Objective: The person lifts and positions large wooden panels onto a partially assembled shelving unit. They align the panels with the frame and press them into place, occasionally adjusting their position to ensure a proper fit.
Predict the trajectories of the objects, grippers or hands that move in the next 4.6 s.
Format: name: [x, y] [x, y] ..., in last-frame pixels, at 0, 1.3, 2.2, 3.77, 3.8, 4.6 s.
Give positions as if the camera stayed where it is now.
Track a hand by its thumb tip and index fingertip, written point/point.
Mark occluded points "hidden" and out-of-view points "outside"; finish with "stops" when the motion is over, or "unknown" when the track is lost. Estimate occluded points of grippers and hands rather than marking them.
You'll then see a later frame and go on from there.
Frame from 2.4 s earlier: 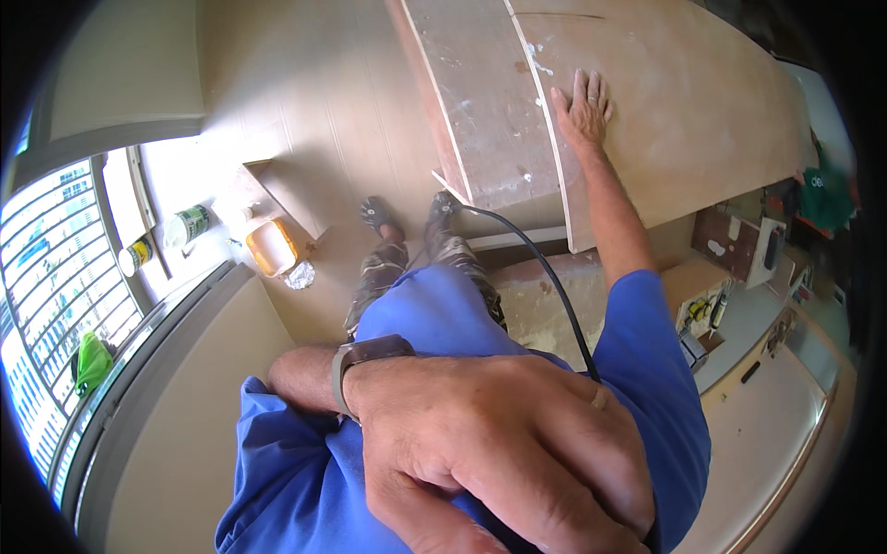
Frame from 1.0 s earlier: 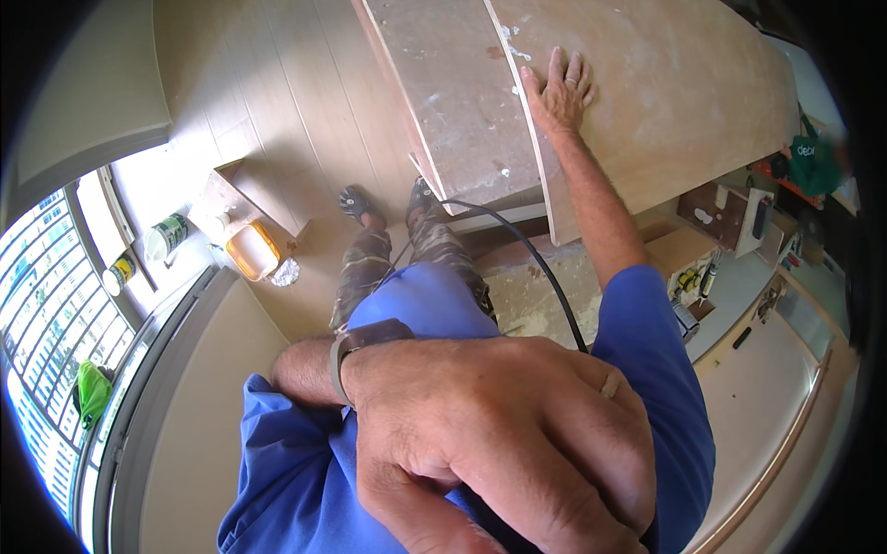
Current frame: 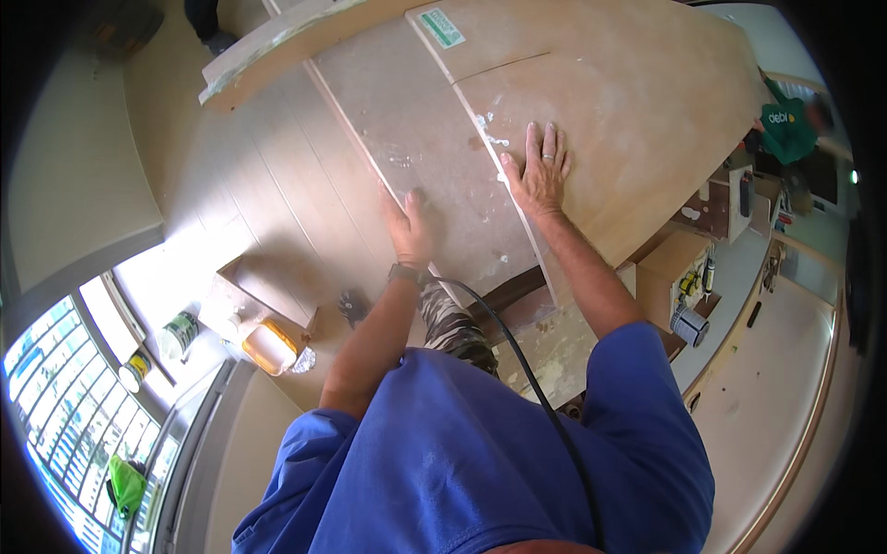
large plywood sheet with green label: [610, 111] hidden [611, 124] [565, 151] [567, 155] [535, 205]
left hand: [412, 193]/[391, 177] [412, 192]/[383, 176] [407, 194]/[389, 179] outside outside outside

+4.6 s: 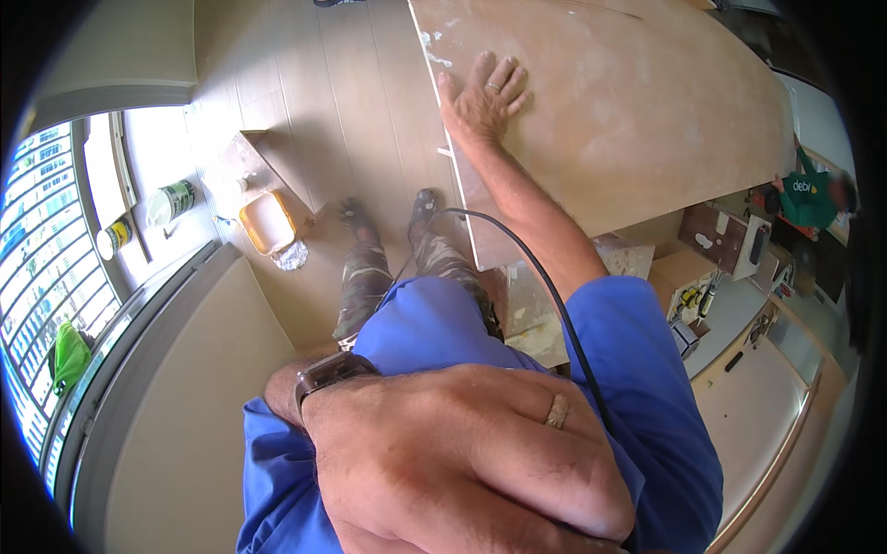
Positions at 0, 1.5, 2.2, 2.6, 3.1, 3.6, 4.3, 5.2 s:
large plywood sheet with green label: [617, 104] [547, 115] [447, 116] [422, 116] [420, 127] [375, 144] [380, 125] [449, 109]
left hand: outside/[567, 547] [331, 202]/[341, 204] [274, 226]/[287, 223] [250, 232]/[263, 235] [227, 240]/[237, 239] [231, 282]/[245, 277] [232, 336]/[238, 320] [215, 335]/[219, 319]
right hand: [445, 81]/[492, 56] [393, 109]/[425, 75] [330, 133]/[357, 95] [302, 144]/[328, 106] [394, 100]/[408, 72] [452, 83]/[486, 57] [392, 99]/[429, 66] [361, 101]/[400, 68]

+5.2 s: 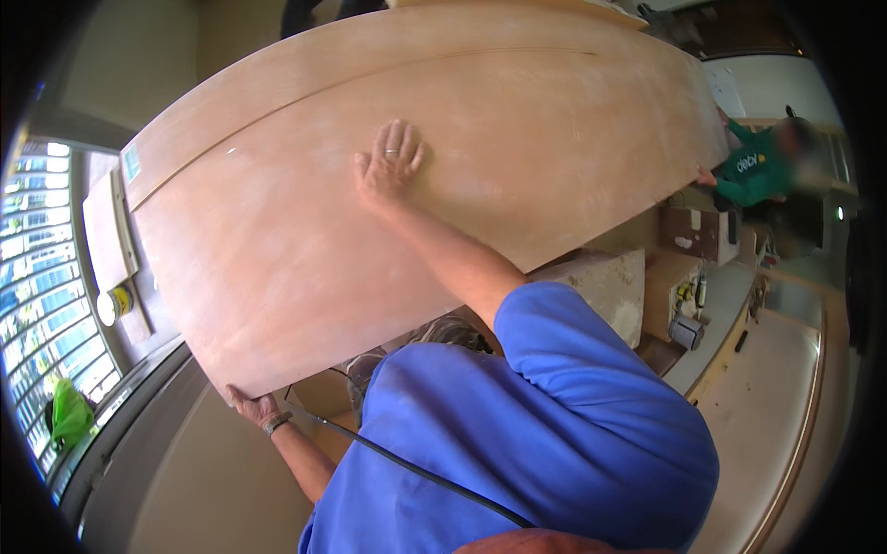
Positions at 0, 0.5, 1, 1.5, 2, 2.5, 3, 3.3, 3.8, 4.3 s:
large plywood sheet with green label: [437, 159] [301, 216] [284, 224] [354, 198] [388, 184] [387, 168] [368, 179] [374, 171] [371, 187] [359, 190]
left hand: [228, 384]/[231, 371] [213, 371]/[215, 357] [208, 376]/[210, 363] [189, 390]/[194, 376] stops
right hand: [365, 155]/[395, 126] [348, 148]/[375, 118] [328, 161]/[354, 131] [283, 193]/[307, 160] [274, 195]/[301, 163] [320, 174]/[336, 149] [598, 22]/[571, 19] [355, 107]/[359, 93] [387, 190]/[419, 166] [385, 168]/[422, 144]

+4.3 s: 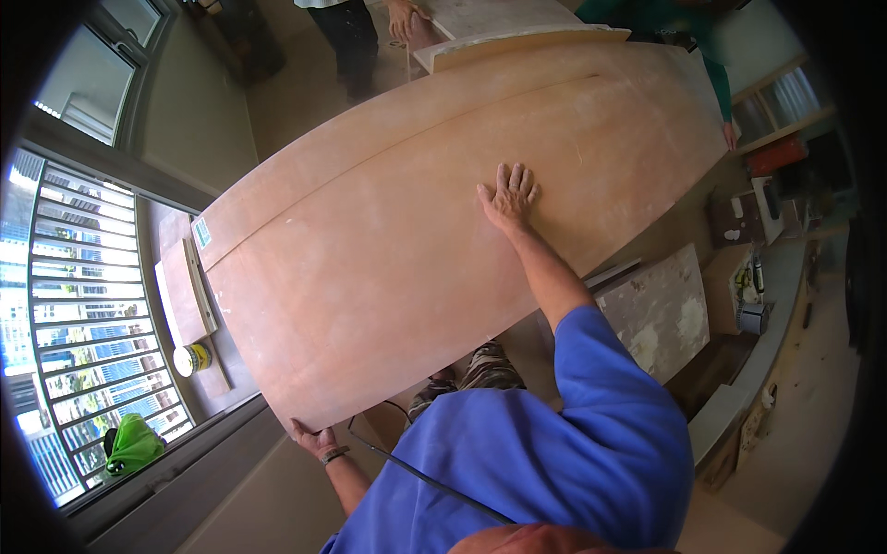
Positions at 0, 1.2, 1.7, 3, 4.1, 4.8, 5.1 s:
large plywood sheet with green label: [464, 208] [408, 211] [408, 204] [433, 176] [467, 155] [383, 175] [382, 178]
left hand: [290, 420]/[295, 409] [264, 355]/[266, 345] [266, 358]/[268, 350] [265, 352]/[270, 342] [263, 358]/[269, 347] [269, 353]/[274, 343] [269, 352]/[274, 343]
right hand: [482, 188]/[506, 165] [482, 145]/[505, 126] unknown

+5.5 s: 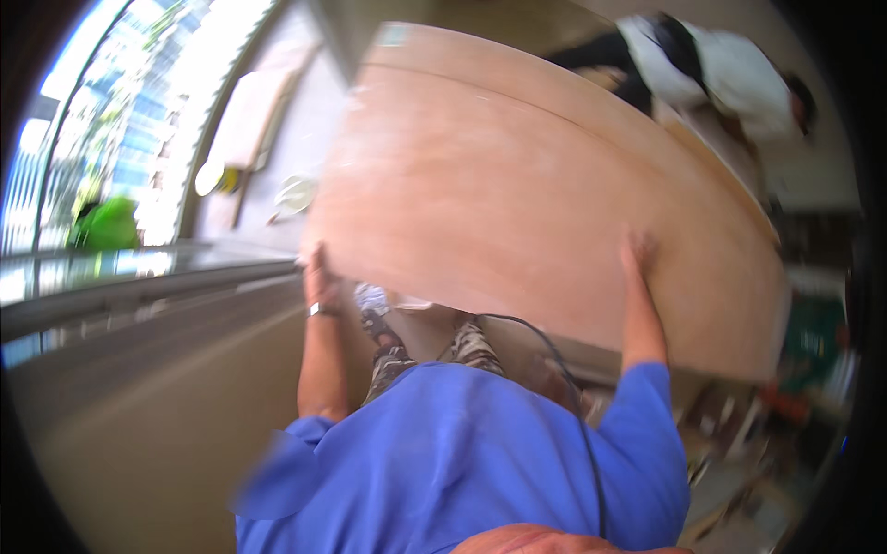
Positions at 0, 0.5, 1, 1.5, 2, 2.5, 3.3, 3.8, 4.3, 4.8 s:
large plywood sheet with green label: [554, 194] [528, 193] [522, 181] [517, 180] [503, 177] [484, 171] [543, 216] [558, 207] [566, 225] [566, 228]
left hand: [314, 248]/[323, 240] [302, 246]/[309, 240] [295, 244]/[305, 237] [286, 243]/[296, 235] [274, 241]/[282, 236] [264, 240]/[272, 232] [300, 251]/[311, 244] [297, 243]/[303, 237] stops

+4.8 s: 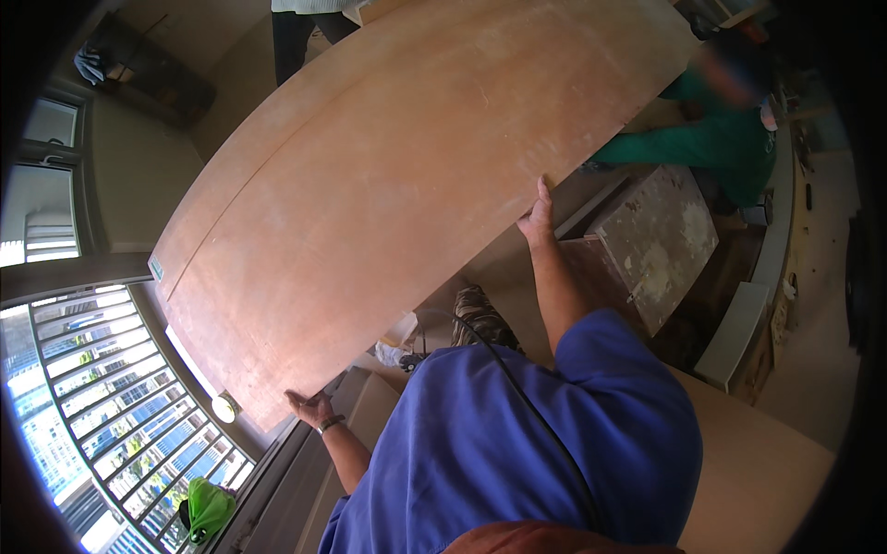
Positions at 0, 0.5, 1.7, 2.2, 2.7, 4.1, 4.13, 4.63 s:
large plywood sheet with green label: [399, 173] [397, 174] [348, 207] [369, 196] [370, 188] [319, 237] [313, 240] [299, 267]
left hand: [287, 394]/[287, 387] [306, 400]/[306, 390] [301, 394]/[305, 381] [306, 401]/[314, 393] [305, 401]/[310, 393] [379, 345]/[395, 337] [379, 343]/[395, 335] [344, 366]/[354, 359]
right hand: [544, 177]/[524, 171] [556, 175]/[540, 172] [383, 153]/[390, 127] [378, 149]/[386, 120] [380, 133]/[393, 103] [371, 150]/[374, 123] unknown

